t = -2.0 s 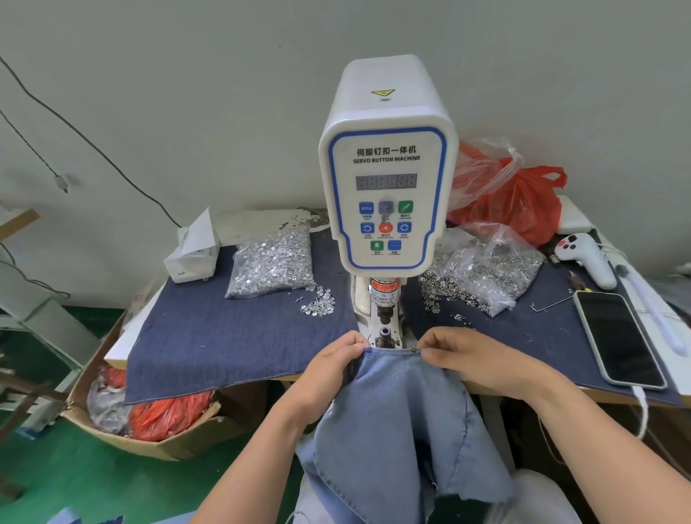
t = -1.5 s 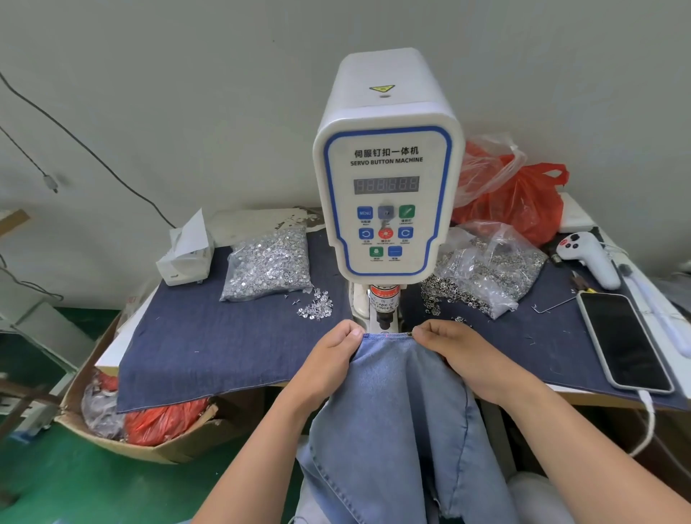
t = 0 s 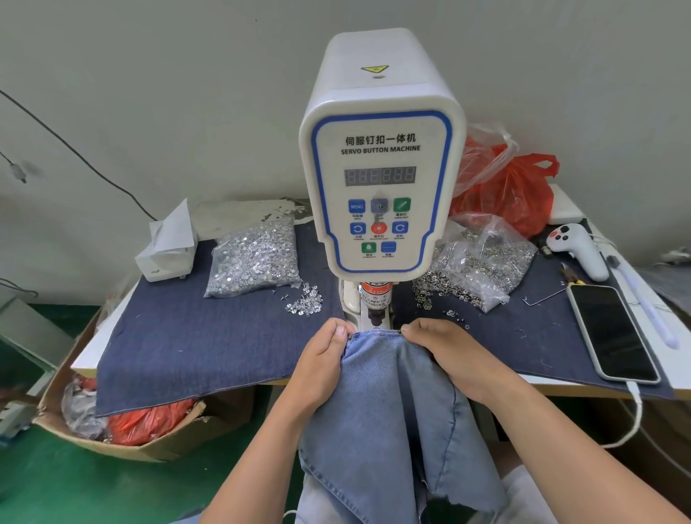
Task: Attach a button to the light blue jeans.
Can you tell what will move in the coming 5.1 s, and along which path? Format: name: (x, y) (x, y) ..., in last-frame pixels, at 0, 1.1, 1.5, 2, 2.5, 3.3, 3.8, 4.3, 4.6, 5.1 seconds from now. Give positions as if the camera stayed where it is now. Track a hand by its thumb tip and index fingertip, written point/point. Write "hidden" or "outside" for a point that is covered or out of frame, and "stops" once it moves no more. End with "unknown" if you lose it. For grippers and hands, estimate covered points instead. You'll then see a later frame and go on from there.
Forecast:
light blue jeans: (389, 421) (389, 419) (389, 425) (384, 443) (415, 467) (425, 444) (412, 473) (437, 449) (393, 446) (401, 437)
left hand: (339, 324)/(356, 340) (340, 323)/(356, 339) (342, 328)/(356, 342) (344, 359)/(353, 359) (364, 408)/(358, 440) (376, 418)/(384, 403) (396, 371)/(407, 371) (362, 391)/(375, 397) (375, 349)/(394, 356) (358, 370)/(360, 367)
right hand: (400, 327)/(409, 345) (398, 322)/(407, 345) (403, 331)/(412, 347) (411, 367)/(400, 363) (419, 371)/(409, 374) (437, 360)/(421, 352) (390, 428)/(386, 332) (464, 384)/(455, 373) (408, 382)/(418, 389) (411, 349)/(432, 368)

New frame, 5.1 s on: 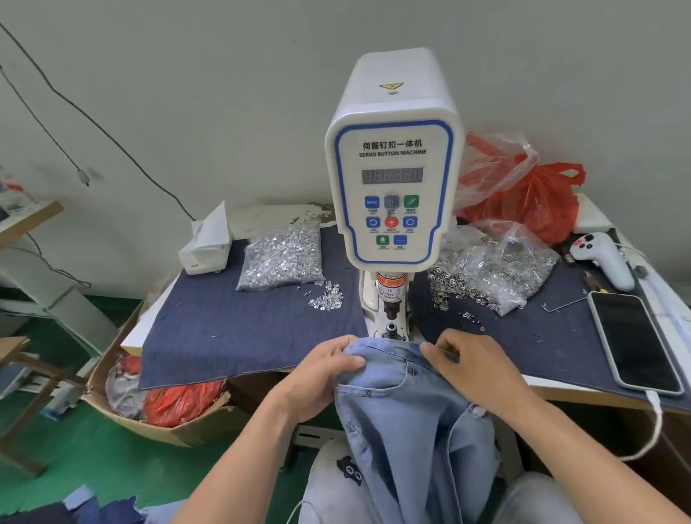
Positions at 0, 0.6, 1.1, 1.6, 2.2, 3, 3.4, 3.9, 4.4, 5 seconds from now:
light blue jeans: (410, 423) (386, 425) (379, 419) (373, 421) (373, 421) (392, 425) (410, 428) stops
small metal button fastener: hidden hidden (474, 313) (398, 318) (396, 318) hidden hidden hidden hidden hidden
silver button cap: hidden hidden hidden hidden hidden hidden hidden (311, 301) (317, 301) (390, 322)
left hand: (372, 358)/(374, 357) (359, 358)/(379, 361) (356, 350)/(371, 355) (352, 353)/(348, 363) (353, 353)/(352, 364) (311, 305)/(316, 314) (312, 300)/(312, 299) (306, 297)/(306, 297) (316, 297)/(317, 302) (387, 321)/(385, 325)
right hand: (424, 344)/(444, 363) (486, 313)/(484, 314) (484, 309)/(485, 320) (393, 323)/(395, 328) (398, 323)/(391, 325) (415, 360)/(428, 375) (414, 361)/(423, 373) stops

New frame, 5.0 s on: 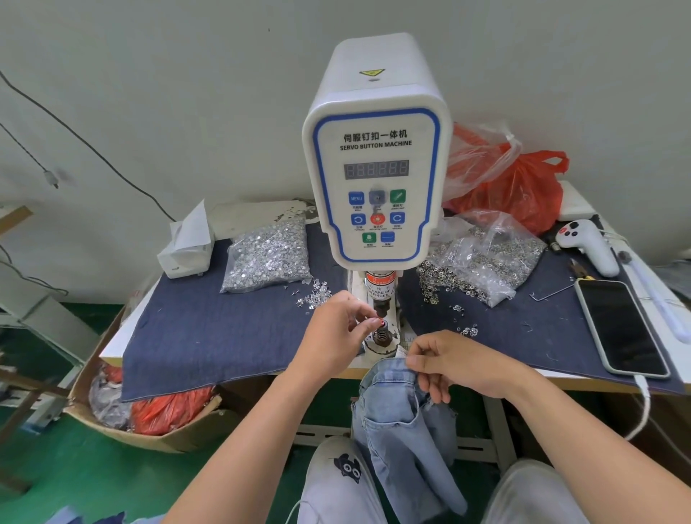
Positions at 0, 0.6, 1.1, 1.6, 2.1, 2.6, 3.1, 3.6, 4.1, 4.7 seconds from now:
light blue jeans: (404, 430) (403, 433) (405, 443) (414, 442) (423, 435) (403, 435) (398, 430) (394, 427) (391, 406) (390, 403)
left hand: (377, 319)/(376, 323) (368, 314)/(372, 320) (387, 399)/(381, 386) (393, 390)/(383, 348) (381, 368)/(374, 364) (367, 354)/(370, 361) (380, 357)/(386, 353) (385, 348)/(379, 354) (367, 318)/(368, 342) (363, 317)/(368, 339)
right hand: (405, 360)/(412, 371) (405, 361)/(413, 372) (397, 337)/(416, 355) (414, 357)/(408, 359) (419, 352)/(416, 353) (420, 356)/(408, 367) (405, 366)/(415, 362) (398, 360)/(404, 362) (393, 320)/(396, 338) (398, 316)/(391, 327)

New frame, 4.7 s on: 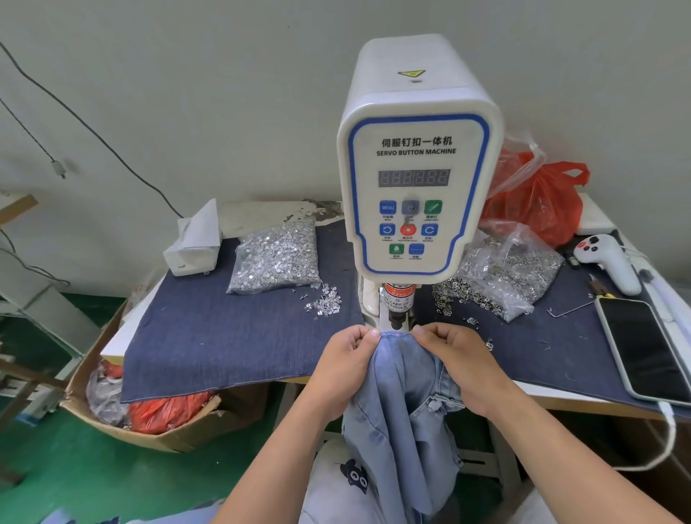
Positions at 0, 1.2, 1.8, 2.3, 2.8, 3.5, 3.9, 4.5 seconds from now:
light blue jeans: (402, 419) (405, 419) (404, 423) (422, 446) (419, 458) (422, 460) (443, 460) (455, 463)
left hand: (376, 327)/(380, 350) (379, 330)/(383, 346) (380, 336)/(386, 350) (394, 398)/(392, 407) (411, 391)/(397, 392) (387, 413)/(370, 419) (415, 436)/(411, 389) (414, 415)/(397, 386)
right hand: (413, 327)/(405, 339) (412, 332)/(406, 339) (415, 340)/(408, 344) (438, 346)/(430, 356) (418, 388)/(422, 380) (460, 384)/(451, 376) (455, 379)/(454, 389) (449, 413)/(474, 414)

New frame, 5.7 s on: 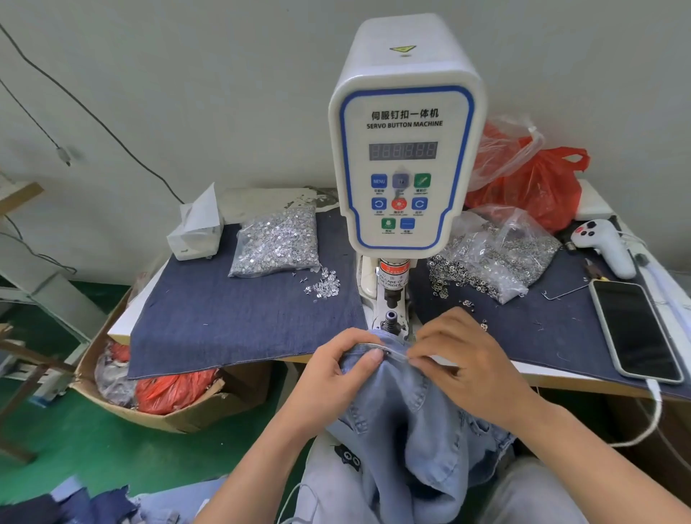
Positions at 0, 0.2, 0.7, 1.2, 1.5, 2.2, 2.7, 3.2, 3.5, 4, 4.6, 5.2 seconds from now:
light blue jeans: (416, 432) (409, 423) (396, 428) (369, 406) (364, 408) (363, 408) (360, 409) (398, 416) (407, 413) (411, 412) (411, 418) (416, 420)
small metal button fastener: hidden hidden hidden (467, 303) (468, 303) (399, 305) hidden hidden hidden hidden hidden hidden
silver button cap: hidden hidden hidden hidden hidden hidden hidden hidden hidden (317, 294) (377, 300) (391, 309)
left hand: (382, 351)/(385, 349) (391, 365)/(372, 373) (354, 331)/(357, 352) (356, 328)/(359, 345) (355, 331)/(359, 345) (357, 330)/(359, 345) (361, 335)/(368, 348) (363, 329)/(368, 345) (359, 346)/(363, 357) (315, 292)/(311, 295) (374, 302)/(374, 298) (393, 314)/(393, 310)
right hand: (411, 349)/(411, 351) (411, 350)/(413, 352) (481, 301)/(476, 300) (474, 300)/(479, 318) (480, 305)/(477, 319) (391, 308)/(391, 315) (410, 315)/(398, 315) (412, 360)/(412, 367) (410, 346)/(420, 361) stops

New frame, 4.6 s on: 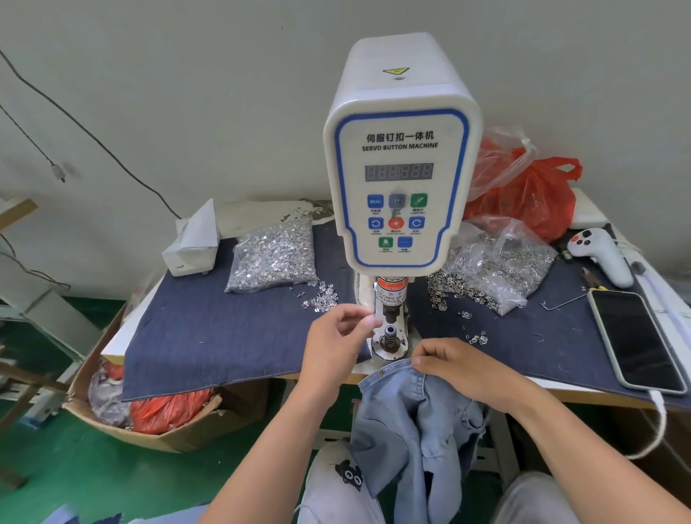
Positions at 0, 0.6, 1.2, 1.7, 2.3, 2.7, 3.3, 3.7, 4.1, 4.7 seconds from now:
light blue jeans: (413, 436) (419, 439) (419, 437) (417, 446) (410, 412) (411, 409) (413, 410) (413, 409) (409, 409) (410, 425)
silver button cap: (376, 316) (390, 324) (391, 326) (391, 330) hidden hidden hidden hidden hidden hidden
left hand: (373, 317)/(373, 313) (392, 329)/(393, 325) (388, 329)/(388, 320) (390, 385)/(382, 383) (366, 316)/(370, 338) (363, 318)/(374, 329) (360, 320)/(364, 325) (360, 320)/(365, 326) (357, 321)/(363, 327) (372, 338)/(372, 341)
right hand: (412, 359)/(422, 374) (411, 358)/(419, 376) (412, 360)/(421, 375) (413, 376)/(409, 382) (415, 326)/(428, 340) (417, 327)/(423, 344) (417, 328)/(416, 345) (416, 328)/(414, 345) (416, 328)/(410, 346) (413, 345)/(416, 363)

